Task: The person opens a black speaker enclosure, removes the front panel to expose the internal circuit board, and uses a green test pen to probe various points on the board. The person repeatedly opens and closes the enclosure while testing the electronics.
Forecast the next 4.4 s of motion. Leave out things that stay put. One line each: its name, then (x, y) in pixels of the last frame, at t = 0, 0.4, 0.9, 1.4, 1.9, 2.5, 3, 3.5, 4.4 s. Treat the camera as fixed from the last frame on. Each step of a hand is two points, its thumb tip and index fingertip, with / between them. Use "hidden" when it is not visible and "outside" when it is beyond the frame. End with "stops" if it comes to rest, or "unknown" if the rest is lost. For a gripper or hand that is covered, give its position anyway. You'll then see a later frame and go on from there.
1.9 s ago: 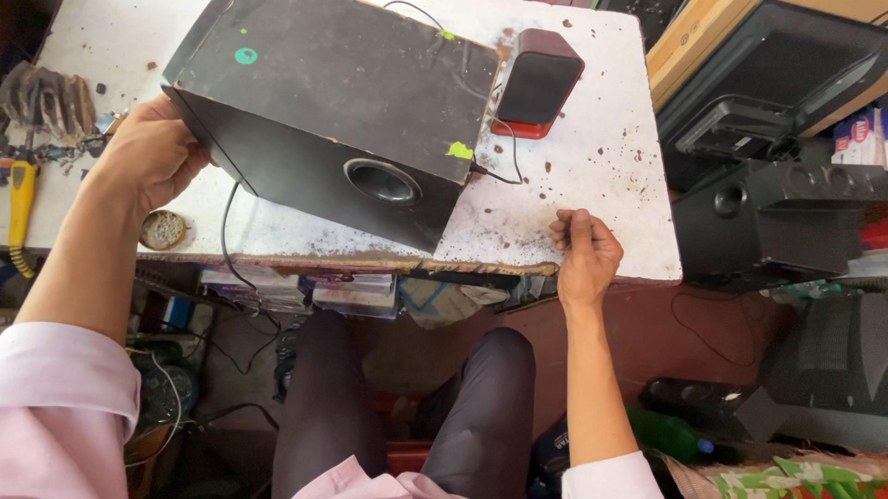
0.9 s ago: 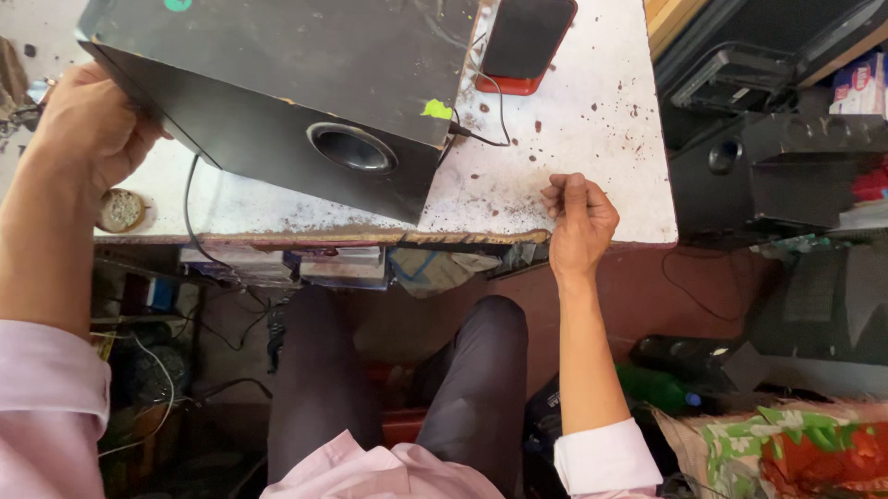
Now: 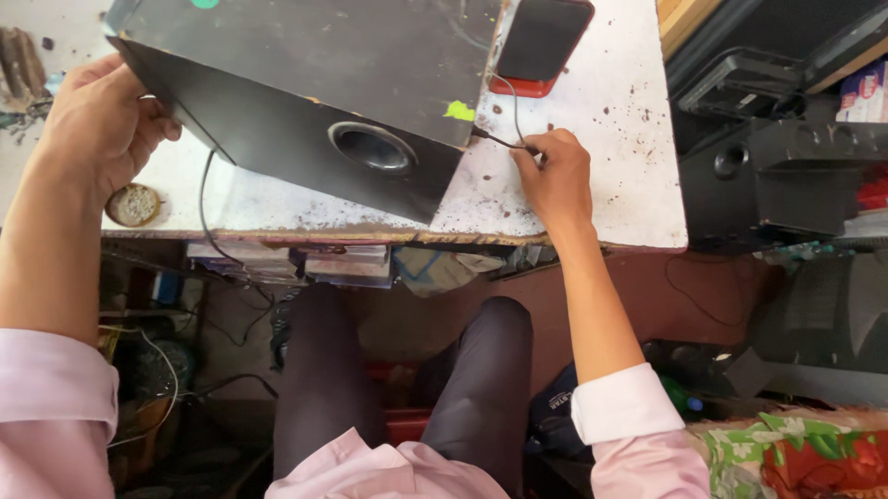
black wooden speaker enclosure: (312, 83) (312, 83) (312, 83) (312, 83) (312, 83) (337, 129) (326, 76) (298, 74) (287, 90)
black front panel with circuit board: (166, 97) (166, 97) (166, 97) (166, 97) (166, 97) (183, 80) (159, 129) (221, 148) (324, 201)
left hand: (170, 38)/(188, 50) outside outside outside (72, 276)/(76, 260) (196, 184)/(86, 95) (219, 251)/(117, 181) (115, 88)/(56, 0) (262, 150)/(142, 118)
right hand: (513, 145)/(518, 140) (509, 162)/(518, 175) (61, 229)/(62, 226) (139, 259)/(160, 277) (390, 277)/(399, 268) (394, 224)/(421, 197) (435, 105)/(446, 93) (318, 228)/(342, 172) (362, 214)/(423, 105)

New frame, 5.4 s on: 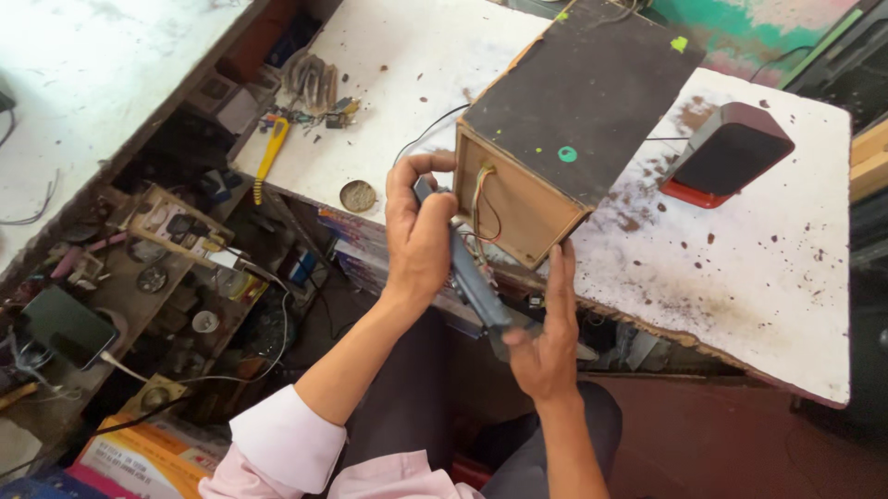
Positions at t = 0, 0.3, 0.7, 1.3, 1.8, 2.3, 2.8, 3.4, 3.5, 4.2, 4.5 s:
black wooden speaker enclosure: (569, 132) (572, 130) (576, 122) (601, 165) stops
black front panel with circuit board: (469, 270) (434, 278) (433, 280) (476, 257) (497, 252) (492, 253) (559, 226) stops
left hand: (443, 202)/(444, 168) (375, 228)/(394, 187) (348, 238)/(369, 199) (422, 193)/(448, 176) (429, 213)/(443, 179) (421, 218)/(424, 179) (327, 269)/(315, 256) (331, 359)/(302, 345) (359, 367)/(330, 347) (482, 280)/(453, 261) (466, 282)/(448, 262)
right hand: (512, 314)/(570, 249) (528, 258)/(598, 216) (535, 247)/(585, 203) (570, 261)/(581, 255) (552, 279)/(556, 265) (543, 288)/(557, 278) (602, 355)/(601, 353) (501, 411)/(496, 401) (473, 415)/(466, 401) (477, 338)/(483, 348) (512, 302)/(516, 312)

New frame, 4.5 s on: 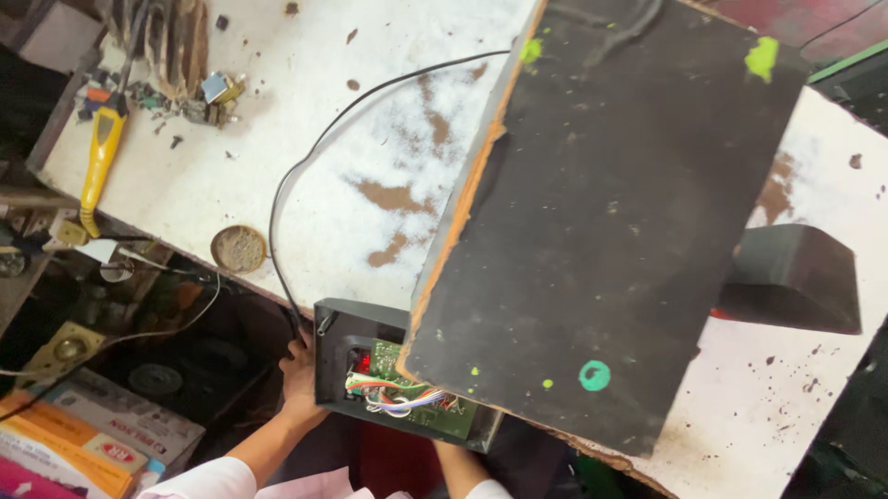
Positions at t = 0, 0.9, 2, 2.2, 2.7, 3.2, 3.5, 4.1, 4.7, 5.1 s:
black front panel with circuit board: (395, 377) (395, 377) (395, 377) (395, 377) (395, 377) (395, 377) (395, 377) (395, 377) (395, 377) (438, 363)
green-handled test pen screwdriver: hidden hidden hidden hidden hidden (489, 493) (494, 495) outside outside outside
small round metal tin: (239, 248) (239, 248) (239, 248) (239, 248) (239, 248) (239, 248) (239, 248) (209, 149) hidden hidden
wooden tool drawer: hidden hidden (277, 418) (278, 413) (277, 394) hidden hidden hidden hidden hidden
left hand: (341, 367)/(325, 331) (314, 490)/(301, 427) (222, 424)/(311, 392) (264, 409)/(336, 390) (272, 396)/(348, 387) (332, 383)/(345, 365) (113, 402)/(30, 388) (114, 341)/(67, 326) outside/(359, 452) outside/(412, 465)
right hand: (399, 382)/(406, 385) (336, 431)/(351, 401) (290, 438)/(298, 421) (295, 458)/(299, 435) (351, 447)/(370, 430) outside outside/(532, 494) outside outside outside

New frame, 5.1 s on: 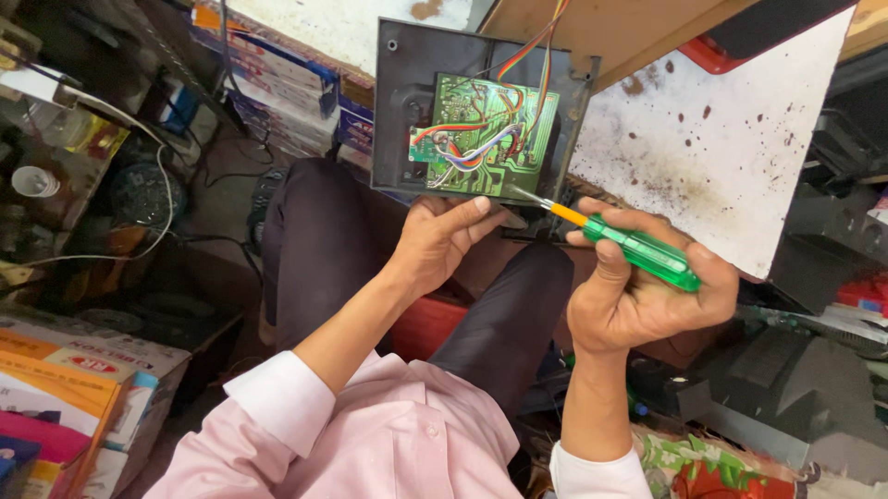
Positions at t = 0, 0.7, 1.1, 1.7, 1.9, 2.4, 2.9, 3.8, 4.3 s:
green-handled test pen screwdriver: (604, 233) (608, 253) (393, 286) (546, 273) (547, 271) (524, 274) (515, 271) (483, 305) (498, 284)
left hand: (482, 202)/(486, 169) (493, 230)/(504, 206) (332, 259)/(360, 256) (394, 288)/(433, 260) (418, 287)/(462, 260) (424, 285)/(455, 262) (437, 286)/(461, 263) (457, 326)/(480, 289) (463, 305)/(477, 231)
right hand: (609, 236)/(698, 245) (611, 258)/(682, 269) (407, 315)/(440, 298) (550, 284)/(602, 252) (552, 280)/(605, 248) (534, 276)/(571, 252) (522, 272)/(549, 245) (518, 312)/(521, 261) (503, 293)/(534, 243)

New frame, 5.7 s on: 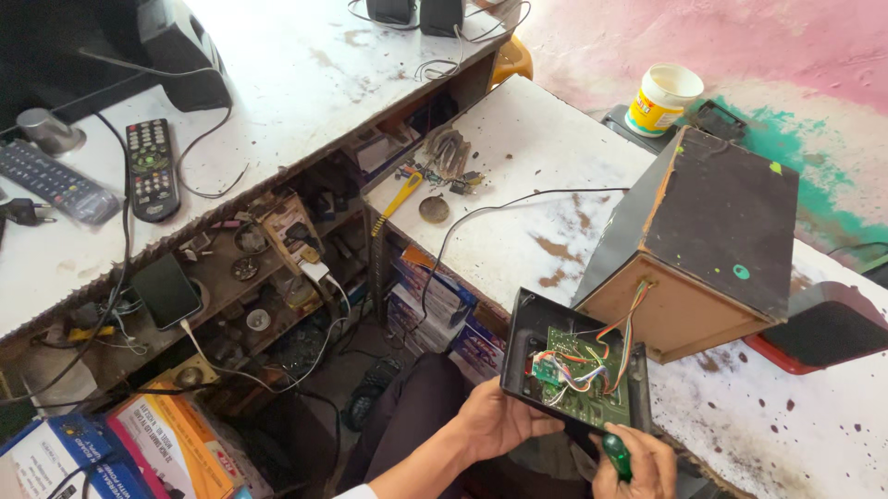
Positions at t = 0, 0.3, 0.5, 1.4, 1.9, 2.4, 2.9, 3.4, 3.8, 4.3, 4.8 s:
black front panel with circuit board: (573, 367) (579, 367) (580, 363) (578, 360) (578, 361) (568, 353) (558, 355) (548, 358) (543, 352) (568, 349) (582, 343)
green-handled test pen screwdriver: (615, 455) (626, 460) (635, 460) (626, 457) (625, 462) (612, 458) (604, 454) (619, 465) outside outside (718, 423)
left hand: (526, 370)/(563, 374) (564, 367)/(580, 360) (574, 390)/(591, 384) (572, 372)/(598, 400) (564, 363)/(599, 389) (567, 365)/(601, 377) (556, 368)/(585, 375) (554, 373)/(576, 383) (466, 371)/(490, 390) (516, 413)/(535, 398) (570, 426)/(563, 373)
right hand: (606, 437)/(611, 426) (606, 440)/(620, 430) (603, 436)/(625, 429) (598, 435)/(619, 425) (614, 443)/(624, 425) (612, 452)/(617, 421) (606, 448)/(611, 420) (623, 454)/(643, 429) outside outside/(841, 497) (709, 417)/(796, 428)

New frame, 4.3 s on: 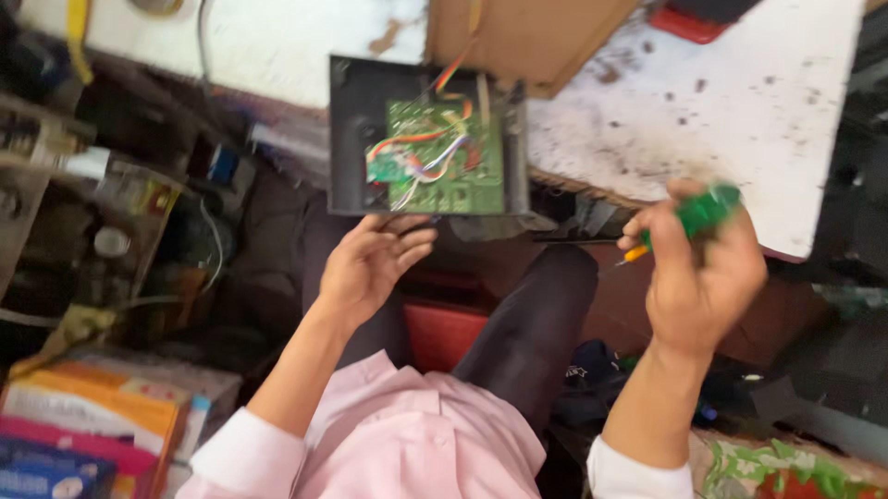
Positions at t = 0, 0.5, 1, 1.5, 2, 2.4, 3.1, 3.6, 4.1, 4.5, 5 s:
black front panel with circuit board: (427, 139) (430, 130) (425, 127) (425, 121) (421, 122) (419, 125) (422, 123) (419, 125) (451, 131) stops
green-handled test pen screwdriver: (680, 226) (535, 187) (467, 155) (408, 158) (335, 179) (329, 169) (412, 130) (446, 121) (585, 112) (657, 124) (576, 127)
left hand: (387, 236)/(404, 211) (428, 233)/(410, 178) (408, 216)/(395, 169) (398, 207)/(403, 172) (396, 206)/(409, 181) (396, 209)/(404, 178) (393, 214)/(385, 173) (360, 215)/(302, 156) (393, 195)/(384, 175) (419, 193)/(406, 157) (304, 151)/(319, 167)
right hand: (672, 209)/(681, 196) (521, 188)/(616, 158) (448, 163)/(541, 113) (389, 175)/(450, 89) (352, 171)/(323, 133) (336, 170)/(325, 85) (363, 178)/(369, 112) (401, 156)/(415, 101) (504, 135)/(559, 90) (570, 140)/(634, 106) (520, 132)/(551, 107)

